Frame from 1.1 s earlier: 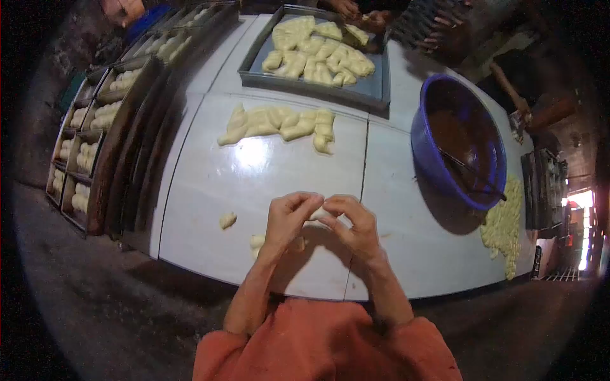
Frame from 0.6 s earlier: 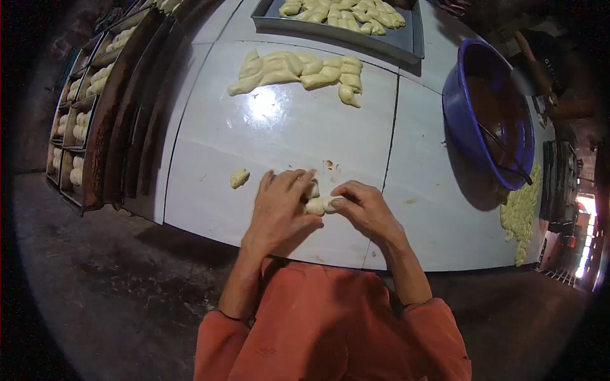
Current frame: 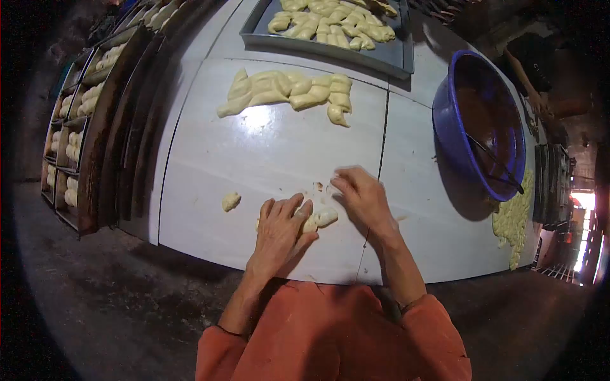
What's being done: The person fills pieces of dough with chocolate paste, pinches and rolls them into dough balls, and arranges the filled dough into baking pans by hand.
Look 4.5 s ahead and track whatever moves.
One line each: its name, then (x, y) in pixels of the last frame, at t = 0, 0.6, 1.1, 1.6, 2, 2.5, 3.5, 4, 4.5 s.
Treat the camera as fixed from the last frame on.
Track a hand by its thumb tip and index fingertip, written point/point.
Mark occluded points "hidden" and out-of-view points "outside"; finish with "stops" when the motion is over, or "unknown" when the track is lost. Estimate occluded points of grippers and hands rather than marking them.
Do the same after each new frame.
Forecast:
small dough scrap: (231, 201) (232, 199) (233, 197) (225, 215) (233, 187) stops
pale dough piece: (338, 115) (383, 150) (337, 175) (248, 199) (270, 181) (292, 181) (479, 136) (484, 138) (381, 150)
left hand: (315, 233)/(310, 202) (259, 191)/(248, 168) (234, 205)/(225, 190) (234, 206)/(230, 201) (239, 198)/(229, 173) (288, 178)/(293, 171) (368, 188)/(363, 161) (389, 192)/(385, 171) (358, 142)/(363, 141)
right hand: (332, 184)/(335, 175) (396, 138)/(382, 131) (340, 163)/(334, 160) (236, 202)/(238, 198) (268, 182)/(270, 173) (302, 178)/(294, 168) (489, 123)/(483, 122) (488, 124)/(481, 126) (415, 151)/(397, 134)

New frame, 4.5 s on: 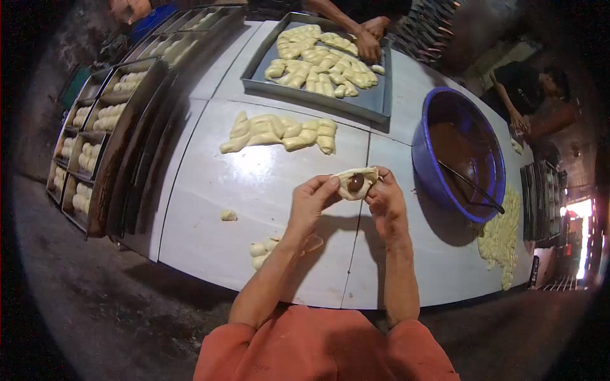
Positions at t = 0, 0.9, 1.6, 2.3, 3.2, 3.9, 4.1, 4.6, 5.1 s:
pale dough piece: (356, 183) (308, 191) (312, 204) (317, 215) (303, 235) hidden hidden hidden hidden
cluster of filled dough balls: (273, 249) (273, 249) (273, 249) (273, 249) (286, 249) (281, 250) (282, 247) (117, 156) (100, 81)
left hand: (336, 177)/(341, 176) (304, 184)/(305, 178) (286, 199)/(292, 199) (290, 215)/(289, 193) (280, 271)/(269, 222) (273, 268)/(265, 234) (269, 261)/(265, 244) (82, 168)/(82, 151) (90, 92)/(97, 76)
right hand: (383, 182)/(370, 169) (312, 195)/(312, 186) (293, 194)/(302, 194) (325, 222)/(321, 213) (306, 265)/(301, 219) (282, 258)/(278, 236) (279, 258)/(275, 241) (100, 171)/(101, 141) (88, 88)/(96, 77)

